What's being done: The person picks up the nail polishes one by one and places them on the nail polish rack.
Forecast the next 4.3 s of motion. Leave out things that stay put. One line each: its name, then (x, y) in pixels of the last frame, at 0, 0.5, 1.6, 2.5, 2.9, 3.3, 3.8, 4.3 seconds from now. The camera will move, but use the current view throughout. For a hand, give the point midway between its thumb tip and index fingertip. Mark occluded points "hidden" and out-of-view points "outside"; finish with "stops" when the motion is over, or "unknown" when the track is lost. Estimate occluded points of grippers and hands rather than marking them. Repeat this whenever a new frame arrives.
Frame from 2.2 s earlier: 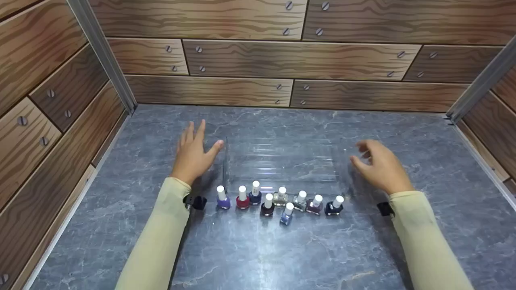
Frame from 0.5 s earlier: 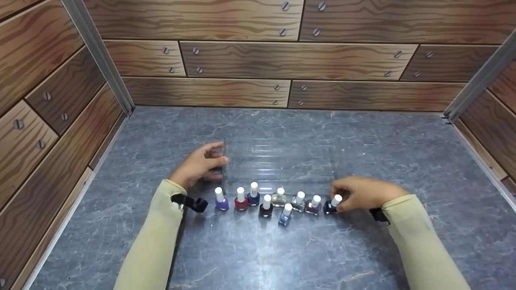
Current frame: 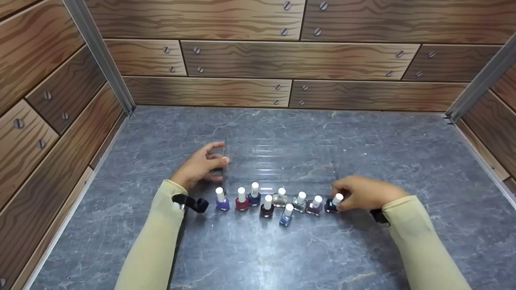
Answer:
black nail polish bottle: (333, 204) (333, 204) (335, 170) (343, 132) (344, 132) (339, 138) (335, 141) (333, 143)
right hand: (344, 209) (343, 208) (342, 180) (350, 139) (350, 138) (347, 143) (344, 146) (342, 148)

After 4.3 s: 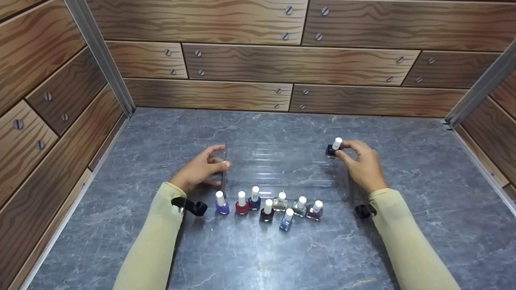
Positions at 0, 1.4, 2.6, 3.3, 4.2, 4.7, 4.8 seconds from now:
plum nail polish bottle: (315, 210) (315, 210) (315, 210) (314, 209) (322, 187) (331, 159) (332, 157)
right hand: (342, 153) (341, 154) (350, 161) (321, 213) (326, 196) (335, 164) (337, 162)

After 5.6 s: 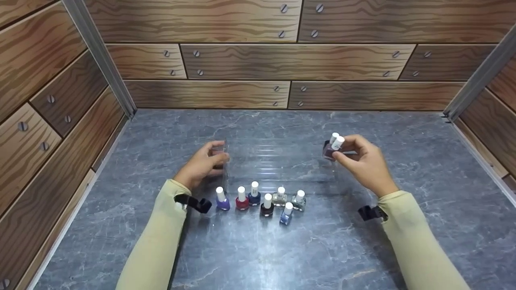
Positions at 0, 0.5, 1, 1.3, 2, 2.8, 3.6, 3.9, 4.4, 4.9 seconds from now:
plum nail polish bottle: (333, 148) (334, 149) (333, 150) (325, 142) (296, 134) (288, 141) stops
right hand: (340, 154) (339, 155) (339, 153) (331, 147) (305, 139) (297, 147) (336, 156) (331, 164) (329, 169) (327, 174)

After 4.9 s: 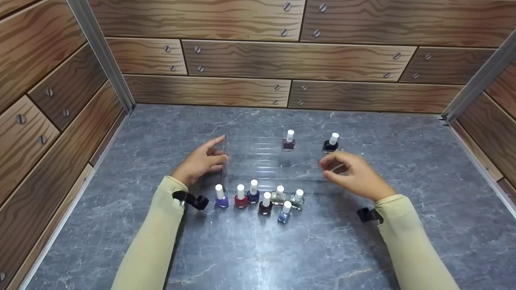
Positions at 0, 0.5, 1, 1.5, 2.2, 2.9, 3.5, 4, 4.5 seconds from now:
green glitter nail polish bottle: (297, 200) (297, 200) (297, 199) (296, 201) (296, 201) (297, 200) (296, 198) (301, 181) (287, 136)
right hand: (326, 174) (312, 192) (304, 203) (305, 208) (306, 208) (305, 207) (305, 206) (307, 190) (293, 143)

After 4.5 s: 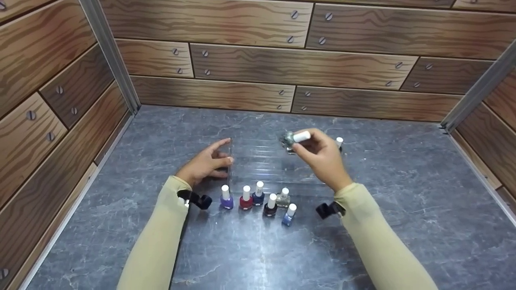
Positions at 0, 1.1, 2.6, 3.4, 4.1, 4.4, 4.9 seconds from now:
green glitter nail polish bottle: (293, 139) (248, 141) (243, 143) stops
right hand: (299, 146) (257, 148) (348, 168) (347, 171) (346, 174) (346, 176) (345, 181)

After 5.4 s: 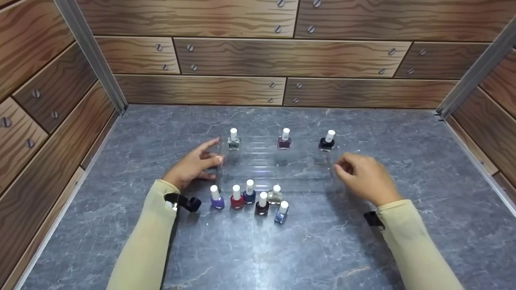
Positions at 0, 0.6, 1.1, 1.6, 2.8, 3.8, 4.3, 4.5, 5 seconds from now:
light blue nail polish bottle: (281, 213) (281, 213) (282, 212) (284, 213) (291, 206) stops
right hand: (339, 172) (299, 209) (288, 213) (291, 212) (300, 210) stops

